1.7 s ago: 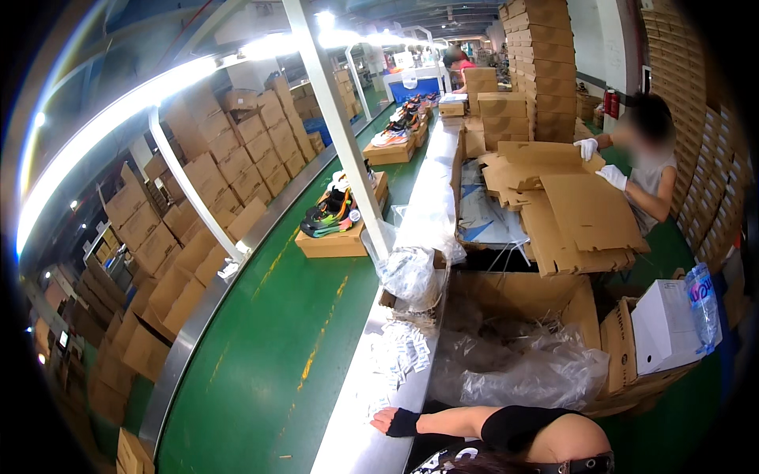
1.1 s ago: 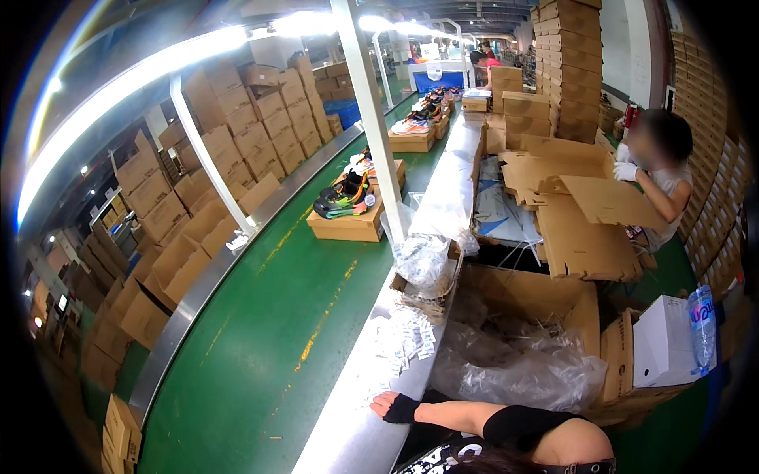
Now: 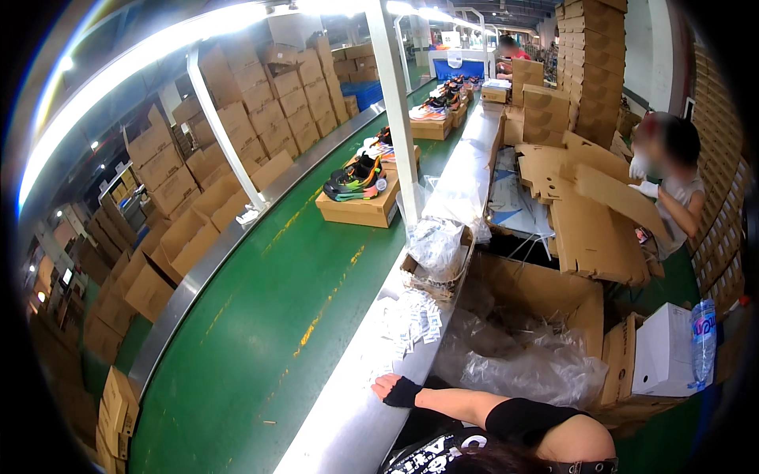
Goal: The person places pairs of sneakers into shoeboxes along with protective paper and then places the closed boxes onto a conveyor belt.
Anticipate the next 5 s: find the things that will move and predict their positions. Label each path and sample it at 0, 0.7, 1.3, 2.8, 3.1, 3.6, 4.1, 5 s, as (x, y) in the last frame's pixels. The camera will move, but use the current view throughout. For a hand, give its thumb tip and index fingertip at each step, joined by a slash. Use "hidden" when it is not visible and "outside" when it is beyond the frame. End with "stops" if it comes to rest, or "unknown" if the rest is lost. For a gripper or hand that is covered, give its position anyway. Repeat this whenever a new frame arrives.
brown 361° kids shoebox: (359, 205) (359, 205) (359, 205) (359, 205) (359, 205) (359, 205) (343, 230) (213, 372)
black and green sneaker: (359, 174) (359, 174) (359, 174) (359, 174) (359, 174) (359, 174) (359, 174) (272, 316)
black and green sneaker: (352, 187) (352, 187) (352, 187) (352, 187) (352, 187) (352, 187) (352, 187) (232, 351)
small white desiccant packet: hidden hidden hidden hidden hidden (319, 452) (329, 453) outside
left hand: outside outside outside outside (300, 446)/(315, 438) (306, 446)/(315, 446) (314, 449)/(329, 453) outside
right hand: (378, 390)/(379, 390) (376, 392)/(376, 391) (375, 391)/(375, 391) (379, 390)/(381, 390) (337, 414)/(333, 408) (350, 275)/(356, 267) (358, 241)/(368, 246) (257, 354)/(263, 339)

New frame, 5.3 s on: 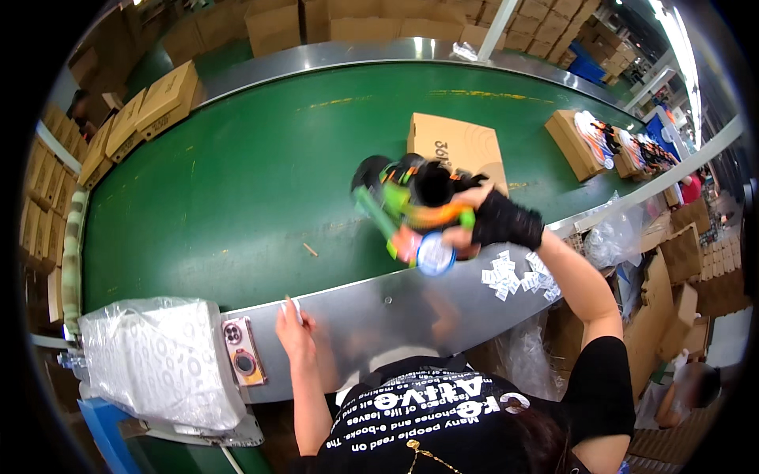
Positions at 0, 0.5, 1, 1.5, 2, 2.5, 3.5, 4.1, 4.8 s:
brown 361° kids shoebox: (459, 156) (459, 156) (424, 185) (398, 195) (379, 176) (357, 165) (390, 200) (330, 197) (330, 197)
black and green sneaker: (441, 196) (352, 297) stops
black and green sneaker: (397, 211) (359, 341) stops
white patterned tissue paper sheet: (160, 359) (160, 359) (160, 359) (160, 359) (160, 359) (157, 355) (183, 310) (375, 207) (389, 207)
small white desiccant packet: (296, 310) (358, 271) (375, 229) (341, 258) (341, 258) (341, 258) (341, 258) hidden hidden
left hand: (289, 300)/(298, 308) (352, 268)/(352, 270) (374, 234)/(373, 231) (330, 257)/(322, 248) (193, 361)/(175, 360) (190, 365)/(180, 359) (181, 267)/(179, 255) (353, 221)/(336, 199) (272, 238)/(273, 237)
right hand: (453, 243)/(448, 218) (407, 312)/(395, 304) (455, 232)/(469, 201) (439, 259)/(439, 249) (388, 171)/(411, 165) (353, 140)/(378, 134) (367, 274)/(373, 253) (526, 186)/(530, 183) (393, 356)/(395, 353)

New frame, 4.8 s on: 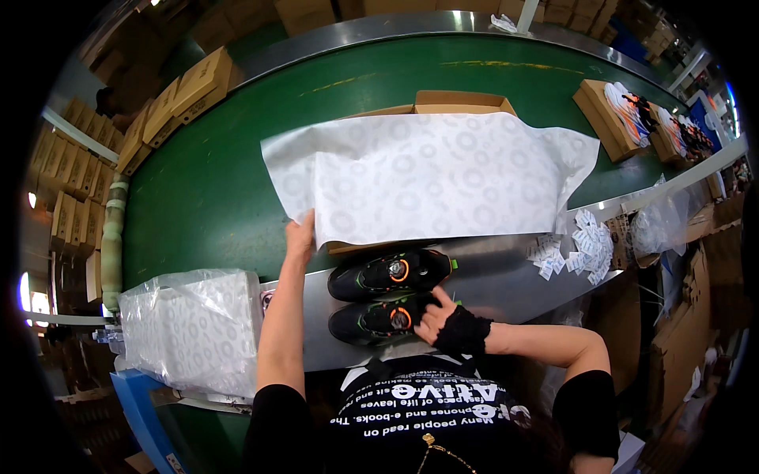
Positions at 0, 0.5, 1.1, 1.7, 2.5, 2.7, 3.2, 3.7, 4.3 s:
brown 361° kids shoebox: (439, 178) (439, 178) (439, 178) (439, 178) (439, 178) (439, 178) (342, 182) (339, 177) (196, 327)
black and green sneaker: (389, 274) (357, 235) hidden hidden hidden hidden hidden hidden hidden
black and green sneaker: (385, 320) (385, 320) (385, 320) (392, 270) (340, 189) (366, 193) hidden hidden hidden
white patterned tissue paper sheet: (427, 178) (387, 171) (363, 163) (375, 171) (375, 171) (375, 171) hidden hidden hidden
left hand: (310, 212)/(311, 211) (256, 210)/(252, 207) (355, 191)/(348, 177) (393, 290)/(377, 248) (322, 177)/(334, 186) (355, 186)/(360, 199) (280, 228)/(293, 227) (283, 214)/(303, 216) (184, 410)/(198, 378)
right hand: (428, 329)/(430, 327) (414, 262)/(415, 256) (387, 224)/(385, 210) (451, 263)/(450, 254) (433, 287)/(430, 267) (442, 252)/(437, 246) (395, 222)/(370, 201) (393, 204)/(357, 177) (463, 223)/(463, 201)

